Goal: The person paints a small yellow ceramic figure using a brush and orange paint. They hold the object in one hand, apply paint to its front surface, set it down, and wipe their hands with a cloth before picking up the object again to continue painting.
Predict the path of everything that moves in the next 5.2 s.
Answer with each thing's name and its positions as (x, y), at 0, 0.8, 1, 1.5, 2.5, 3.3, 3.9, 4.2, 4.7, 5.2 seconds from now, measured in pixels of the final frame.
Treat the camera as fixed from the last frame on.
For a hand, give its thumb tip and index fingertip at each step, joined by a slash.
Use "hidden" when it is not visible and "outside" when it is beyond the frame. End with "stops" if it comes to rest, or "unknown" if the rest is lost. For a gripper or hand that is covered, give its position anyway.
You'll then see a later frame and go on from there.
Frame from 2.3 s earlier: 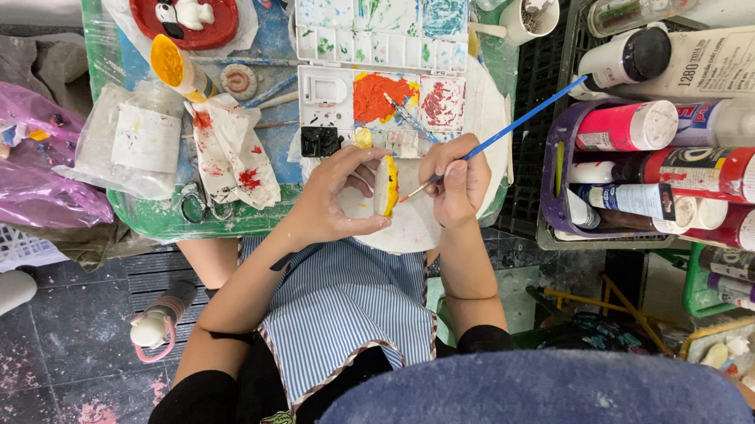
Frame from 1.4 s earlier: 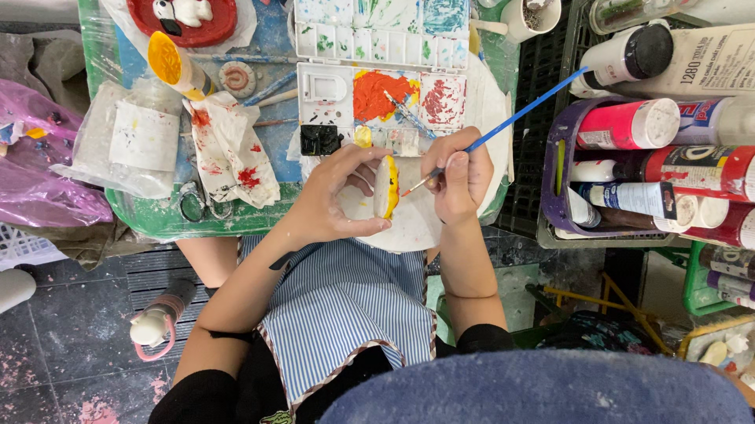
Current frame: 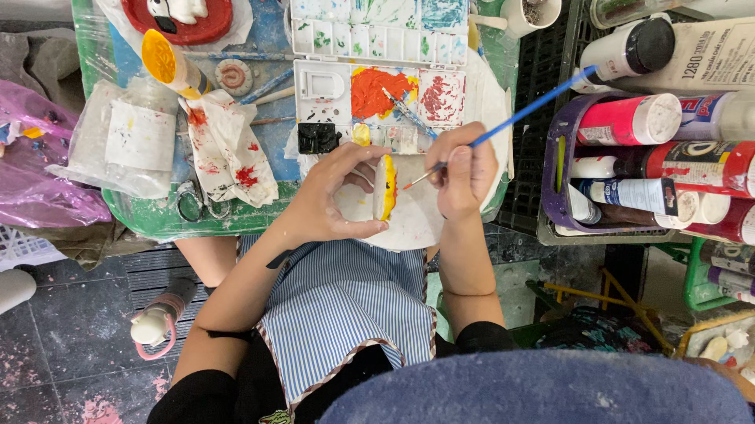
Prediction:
small yellow ceramic figure: (385, 187) (382, 187) (382, 188) (381, 189) (381, 189) (381, 191) (381, 193) (382, 195) (379, 198) (378, 201)
long blue paintbrush: (499, 128) (470, 237) (467, 242) (474, 247) (471, 255) (483, 183) (487, 190) (485, 186) (494, 180) (487, 155)
left hand: (382, 227)/(388, 150) (379, 224)/(384, 149) (378, 225)/(383, 150) (376, 225)/(384, 151) (375, 225)/(384, 152) (375, 227)/(385, 153) (373, 228)/(386, 155) (373, 229)/(385, 157) (366, 234)/(385, 158) (362, 237)/(385, 163)
right hand: (465, 150)/(448, 152) (432, 216)/(433, 202) (427, 219)/(429, 207) (430, 223)/(429, 213) (421, 226)/(422, 216) (446, 185)/(436, 187) (445, 192)/(436, 191) (443, 190)/(433, 189) (449, 183)/(443, 183) (439, 164)/(433, 168)

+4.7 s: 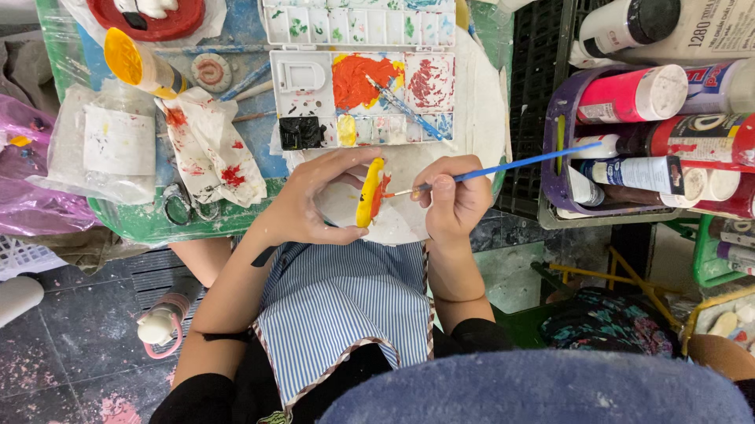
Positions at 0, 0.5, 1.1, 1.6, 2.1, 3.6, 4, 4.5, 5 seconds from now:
long blue paintbrush: (492, 170) (484, 143) (496, 154) (498, 161) (495, 160) (435, 77) (453, 99) (510, 119) (484, 150)
left hand: (360, 230)/(376, 150) (356, 234)/(376, 156) (356, 236)/(378, 160) (357, 238)/(377, 162) stops
right hand: (444, 175)/(438, 174) (432, 155)/(427, 159) (439, 159)/(436, 162) (440, 166)/(435, 166) (435, 161)/(435, 162) (393, 89)/(398, 86) (405, 98)/(409, 92) (456, 107)/(458, 108) (439, 164)/(433, 164)

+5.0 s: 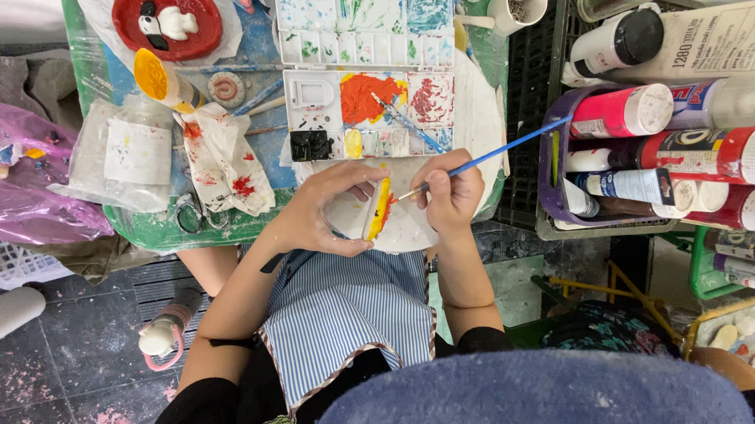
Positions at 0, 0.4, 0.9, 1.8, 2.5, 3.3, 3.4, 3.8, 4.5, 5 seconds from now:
long blue paintbrush: (483, 158) (481, 159) (475, 153) (480, 149) (477, 139) (470, 152) (468, 151) (480, 161) (497, 176) (487, 200)
right hand: (440, 171)/(435, 172) (435, 172)/(432, 174) (425, 168)/(426, 174) (431, 161)/(432, 167) (433, 151)/(432, 161) (424, 165)/(424, 177) (421, 165)/(422, 177) (426, 169)/(428, 179) (451, 174)/(448, 183) (439, 188)/(438, 191)

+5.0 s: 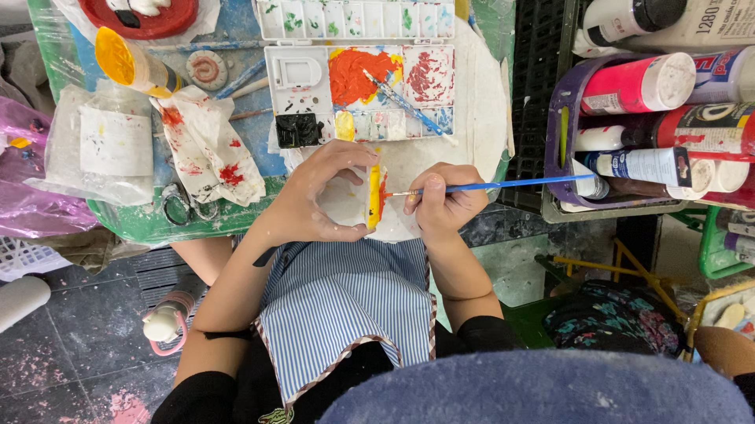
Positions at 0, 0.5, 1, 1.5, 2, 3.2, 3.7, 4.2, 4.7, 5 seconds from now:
long blue paintbrush: (488, 186) (487, 188) (489, 190) (491, 191) (495, 190) (487, 177) (481, 163) (482, 159) (480, 156) (478, 154)
right hand: (437, 173)/(437, 177) (430, 176)/(431, 177) (436, 176)/(434, 178) (438, 176)/(437, 178) (446, 175)/(445, 176) (434, 169)/(431, 176) (432, 162)/(433, 167) (435, 157)/(433, 164) (444, 163)/(430, 163) (440, 165)/(425, 166)

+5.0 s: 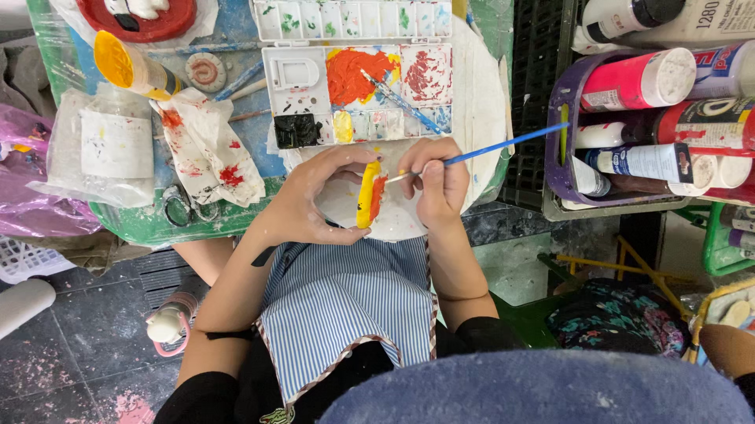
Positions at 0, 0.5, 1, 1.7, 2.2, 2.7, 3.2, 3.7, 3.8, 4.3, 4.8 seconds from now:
small yellow ceramic figure: (370, 194) (370, 195) (370, 195) (373, 196) (373, 196) (375, 197) (374, 198) (374, 199) (374, 199) (330, 173) (333, 165)
long blue paintbrush: (477, 153) (475, 153) (479, 159) (491, 177) (487, 156) (482, 156) (482, 147) (483, 137) (488, 136) (433, 77) (443, 70)
left hand: (365, 231)/(375, 157) (364, 232)/(374, 158) (363, 232)/(373, 157) (359, 229)/(377, 160) (360, 224)/(378, 164) (359, 226)/(380, 165) (360, 226)/(381, 165) (360, 225)/(380, 165) (359, 226)/(379, 165) (334, 218)/(327, 126) (311, 176)/(318, 130)
right hand: (439, 164)/(423, 165) (439, 163)/(423, 168) (437, 167)/(424, 168) (453, 184)/(438, 177) (435, 171)/(422, 171) (427, 173)/(414, 173) (429, 163)/(415, 166) (433, 154)/(419, 160) (442, 148)/(426, 155) (389, 71)/(382, 71) (396, 72)/(390, 72)

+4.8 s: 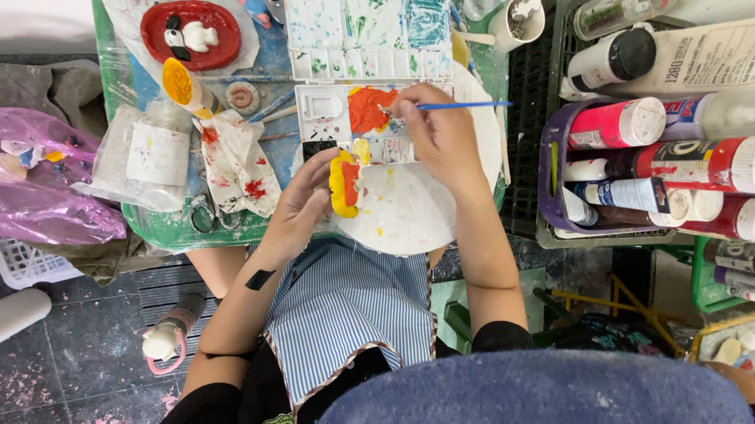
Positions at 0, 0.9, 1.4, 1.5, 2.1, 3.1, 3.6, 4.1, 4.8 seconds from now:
small yellow ceramic figure: (346, 184) (363, 188) (362, 186) (359, 185) (328, 178) (369, 205) (370, 208) (371, 210) (381, 197)
long blue paintbrush: (446, 106) (477, 138) (476, 134) (474, 132) (482, 126) (461, 137) (448, 132) (450, 132) (445, 226)
left hand: (326, 192)/(334, 153) (339, 198)/(351, 154) (360, 224)/(349, 150) (359, 219)/(352, 148) (292, 174)/(339, 149) (372, 241)/(370, 170) (373, 244)/(371, 176) (372, 247)/(372, 179) (369, 225)/(370, 146)
right hand: (406, 106)/(400, 105) (432, 153)/(427, 153) (433, 152)/(426, 152) (431, 152)/(425, 152) (446, 144)/(436, 145) (417, 157)/(414, 165) (408, 157)/(404, 167) (409, 158)/(407, 168) (393, 259)/(431, 197)

